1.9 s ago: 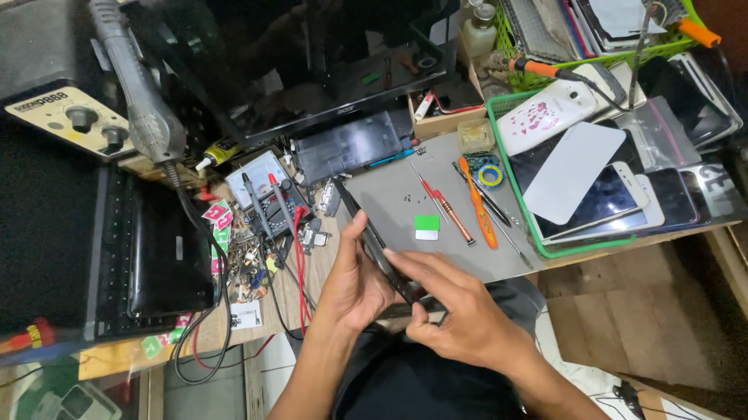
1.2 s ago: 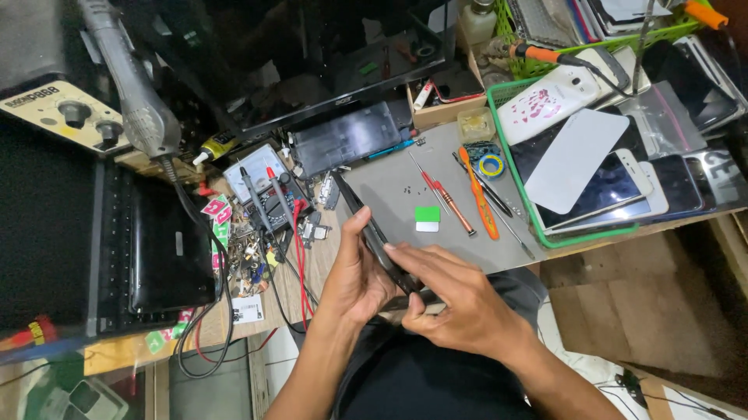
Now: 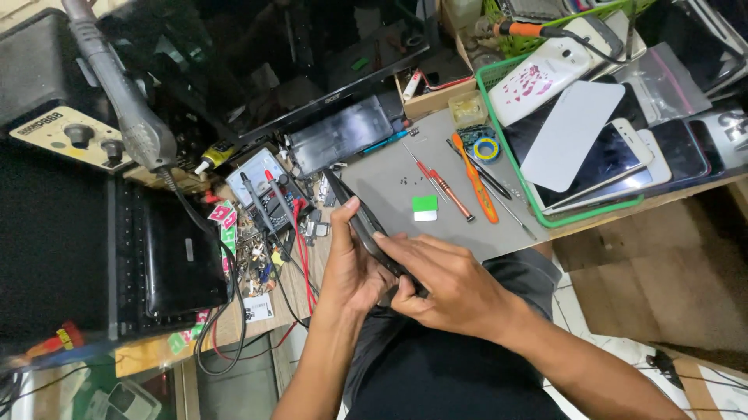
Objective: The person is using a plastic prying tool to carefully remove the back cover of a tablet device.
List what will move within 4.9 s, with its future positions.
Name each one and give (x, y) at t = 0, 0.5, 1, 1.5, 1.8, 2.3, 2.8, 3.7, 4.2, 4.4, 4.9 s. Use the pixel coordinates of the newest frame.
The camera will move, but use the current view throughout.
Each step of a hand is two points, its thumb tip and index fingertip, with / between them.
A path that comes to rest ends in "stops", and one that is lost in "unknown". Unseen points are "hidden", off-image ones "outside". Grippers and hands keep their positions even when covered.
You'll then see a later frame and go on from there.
black tablet: (369, 230) (367, 227) (348, 229) (347, 213) (348, 224) (350, 215) (348, 205) (346, 207) (347, 215) (346, 217) (347, 225)
left hand: (353, 196)/(391, 222) (351, 200)/(385, 223) (312, 215)/(376, 203) (310, 213)/(383, 195) (314, 201)/(372, 201) (313, 174)/(378, 193) (338, 181)/(357, 189) (356, 198)/(332, 183) (372, 211)/(314, 191) (379, 217)/(311, 200) (386, 230)/(315, 206)
right hand: (401, 271)/(372, 236) (406, 275)/(381, 238) (403, 286)/(380, 246) (372, 312)/(359, 262) (368, 310)/(358, 248) (379, 272)/(367, 214) (393, 254)/(364, 223) (405, 252)/(381, 238) (409, 263)/(395, 254) (411, 263)/(399, 256) (414, 270)/(402, 263)

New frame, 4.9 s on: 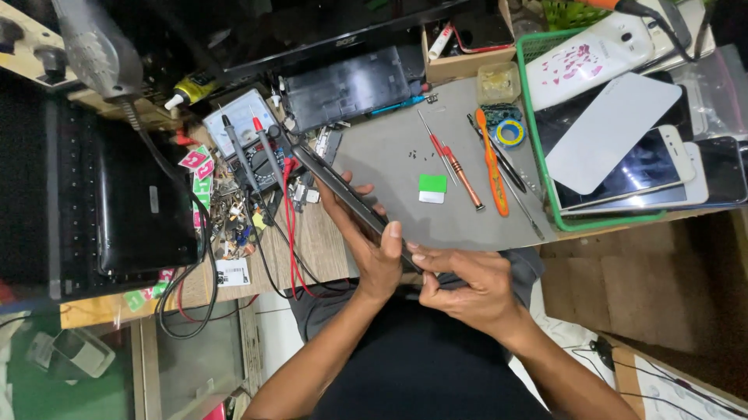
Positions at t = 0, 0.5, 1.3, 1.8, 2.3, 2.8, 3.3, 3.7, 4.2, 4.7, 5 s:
black tablet: (354, 205) (358, 209) (346, 218) (350, 213) (352, 209) (343, 212) (359, 218) (369, 218) (376, 223) (371, 237) (371, 237)
left hand: (400, 219)/(317, 176) (406, 227)/(320, 180) (328, 190)/(266, 150) (337, 181)/(289, 140) (339, 181)/(288, 140) (309, 187)/(296, 125) (287, 178)/(334, 101) (294, 169)/(351, 100) (308, 171)/(368, 111) (293, 188)/(364, 119) (301, 186)/(367, 121)
right hand: (424, 266)/(414, 259) (428, 272)/(421, 261) (421, 274)/(395, 243) (416, 275)/(389, 247) (418, 275)/(391, 246) (415, 295)/(387, 250) (395, 299)/(392, 265) (400, 306)/(398, 279) (402, 302)/(399, 288) (396, 301)/(391, 288) (396, 297)/(391, 287)

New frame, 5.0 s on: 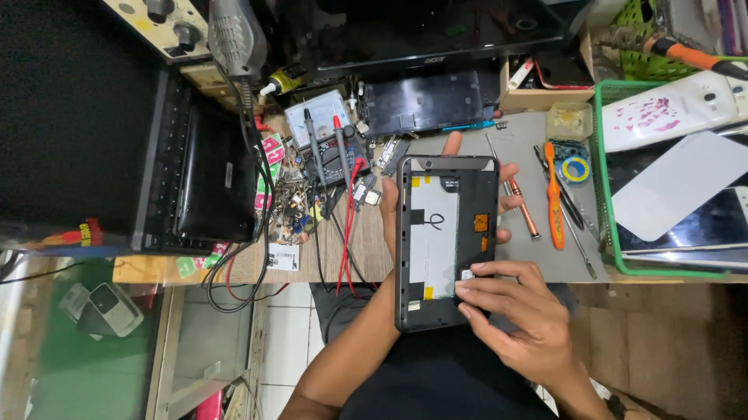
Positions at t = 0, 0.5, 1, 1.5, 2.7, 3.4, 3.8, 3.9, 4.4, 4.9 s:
black tablet: (446, 243) (475, 236) (503, 259) (525, 266) (498, 238) (479, 216) (470, 235) (472, 241) (450, 250) (447, 255)
left hand: (388, 183)/(460, 133) (499, 308)/(438, 162) (522, 334)/(502, 203) (548, 333)/(546, 216) (528, 301)/(474, 172) (456, 276)/(447, 247) (452, 298)/(450, 271) (452, 306)/(453, 271) (440, 317)/(429, 187) (446, 317)/(454, 186)
right hand: (460, 305)/(459, 293) (515, 283)/(512, 253) (547, 231)/(529, 192) (552, 235)/(557, 208) (550, 293)/(523, 242) (518, 171)/(480, 140) (487, 183)/(444, 163) (492, 191)/(446, 166) (490, 300)/(451, 157) (436, 325)/(448, 181)

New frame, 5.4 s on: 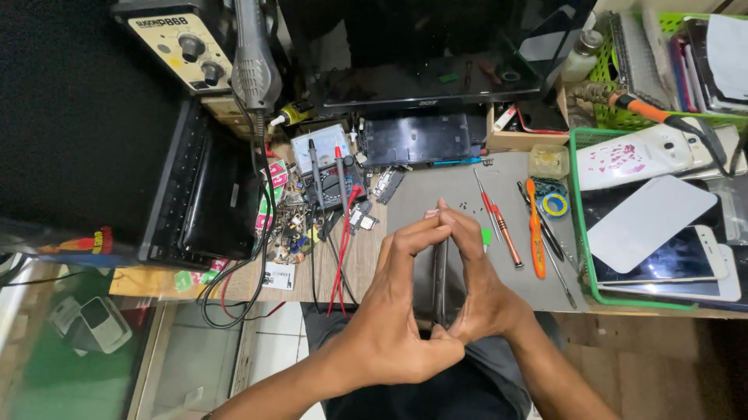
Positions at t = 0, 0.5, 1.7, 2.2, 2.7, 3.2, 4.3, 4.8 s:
left hand: (436, 332)/(447, 233) (433, 334)/(450, 236) (439, 332)/(450, 266) (428, 329)/(434, 275) (440, 332)/(449, 274) (434, 329)/(438, 276) (436, 308)/(435, 292) (398, 281)/(390, 277)
right hand: (430, 342)/(445, 220) (424, 350)/(450, 224) (425, 361)/(446, 262) (427, 352)/(438, 259) (429, 361)/(452, 266) (419, 355)/(441, 267) (419, 359)/(444, 274) (416, 375)/(445, 278)

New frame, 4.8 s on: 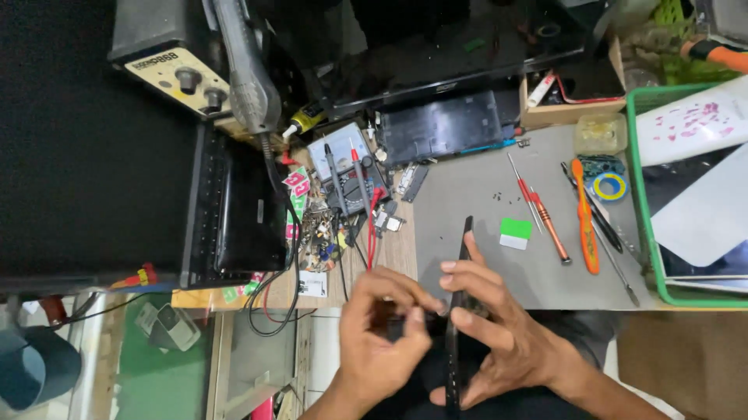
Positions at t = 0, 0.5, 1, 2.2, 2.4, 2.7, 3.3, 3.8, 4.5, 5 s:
black tablet: (457, 315) (479, 295) (479, 291) (452, 317) (454, 334) (460, 356) (462, 375) (457, 383) (453, 380) (449, 387)
green and white plastic prying tool: (514, 232) (514, 232) (514, 232) (514, 232) (514, 232) (514, 232) (514, 232) (513, 226) (548, 307) (520, 280)
left hand: (409, 309)/(398, 306) (466, 336)/(468, 277) (486, 346)/(471, 273) (387, 264)/(389, 254) (441, 279)/(415, 244) (488, 352)/(451, 300) (462, 343)/(450, 323) (451, 343)/(439, 351) (441, 355)/(456, 359) (441, 382)/(454, 378)
right hand: (438, 400)/(457, 310) (456, 373)/(495, 233) (456, 362)/(493, 233) (448, 290)/(462, 230) (476, 313)/(493, 259) (487, 367)/(508, 308) (521, 388)/(504, 329) (518, 238)/(519, 205) (540, 323)/(537, 309) (515, 304)/(502, 288)

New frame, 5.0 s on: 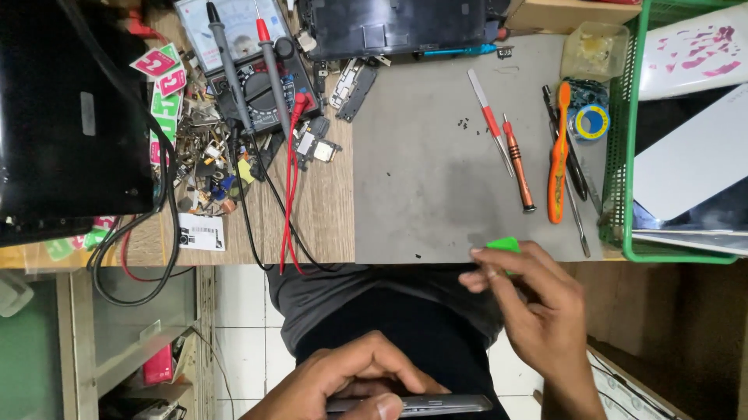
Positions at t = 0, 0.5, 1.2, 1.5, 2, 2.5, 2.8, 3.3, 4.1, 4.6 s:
black tablet: (415, 406) (393, 400) (374, 393) (369, 375) (310, 331) (321, 287) (317, 277) (299, 299) (320, 273) (315, 289)
green and white plastic prying tool: (500, 249) (444, 258) (504, 204) (484, 298) (457, 315) (482, 296) (481, 290) (487, 324) (465, 303) (482, 314)
left hand: (406, 403)/(419, 388) (381, 397)/(400, 382) (362, 385)/(377, 375) (351, 331)/(363, 333) (184, 299)/(225, 276) (205, 276)/(255, 239) (228, 254)/(272, 226) (178, 273)/(201, 260) (238, 256)/(271, 238) (200, 269)/(228, 211)
right hand: (485, 274)/(472, 255) (414, 266)/(417, 263) (492, 215)/(504, 174) (465, 309)/(477, 278) (446, 327)/(446, 298) (470, 309)/(477, 267) (471, 307)/(472, 255) (466, 338)/(501, 283) (445, 319)/(483, 256) (455, 318)/(502, 274)

